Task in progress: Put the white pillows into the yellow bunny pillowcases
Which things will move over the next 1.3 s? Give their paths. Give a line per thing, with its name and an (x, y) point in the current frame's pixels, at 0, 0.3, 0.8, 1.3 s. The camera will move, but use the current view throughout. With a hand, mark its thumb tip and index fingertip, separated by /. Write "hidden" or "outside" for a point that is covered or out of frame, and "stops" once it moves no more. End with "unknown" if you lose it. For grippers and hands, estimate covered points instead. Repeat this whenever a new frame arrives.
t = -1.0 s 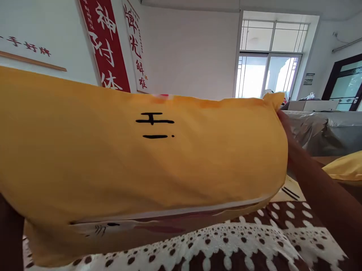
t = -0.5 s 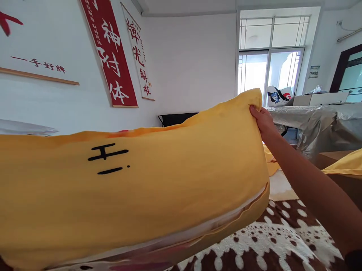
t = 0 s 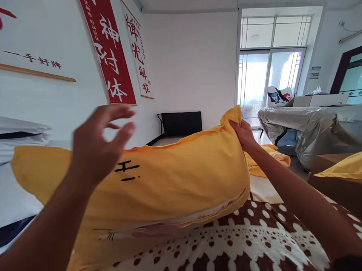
yellow bunny pillowcase: (150, 188) (150, 185) (157, 182) (160, 180)
left hand: (154, 123)/(149, 108) (238, 124)/(225, 125) (226, 115)/(221, 121) (223, 115)/(219, 118)
right hand: (229, 120)/(230, 122) (240, 102)/(239, 108) (244, 151)/(236, 148) (244, 176)/(242, 185)

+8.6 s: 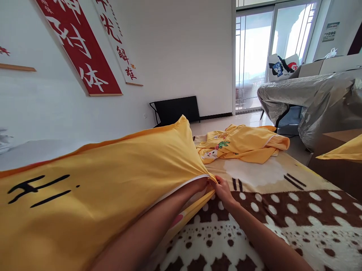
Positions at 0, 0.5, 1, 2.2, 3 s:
yellow bunny pillowcase: (105, 192) (104, 195) (101, 197) (98, 194) (143, 192)
white pillow: hidden (189, 200) (150, 213) (144, 214) hidden
right hand: (210, 181)/(210, 183) (210, 178)/(209, 181) (210, 179)/(210, 183) (208, 178)/(203, 183) (195, 195)/(200, 204)

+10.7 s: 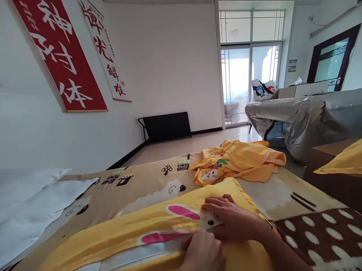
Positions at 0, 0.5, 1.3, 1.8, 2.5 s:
yellow bunny pillowcase: (161, 233) (168, 231) (154, 238) (163, 237) (167, 240)
right hand: (209, 236)/(201, 215) (216, 214)/(210, 211) (234, 198)/(225, 195) (237, 188)/(233, 190) (249, 190)/(238, 184)

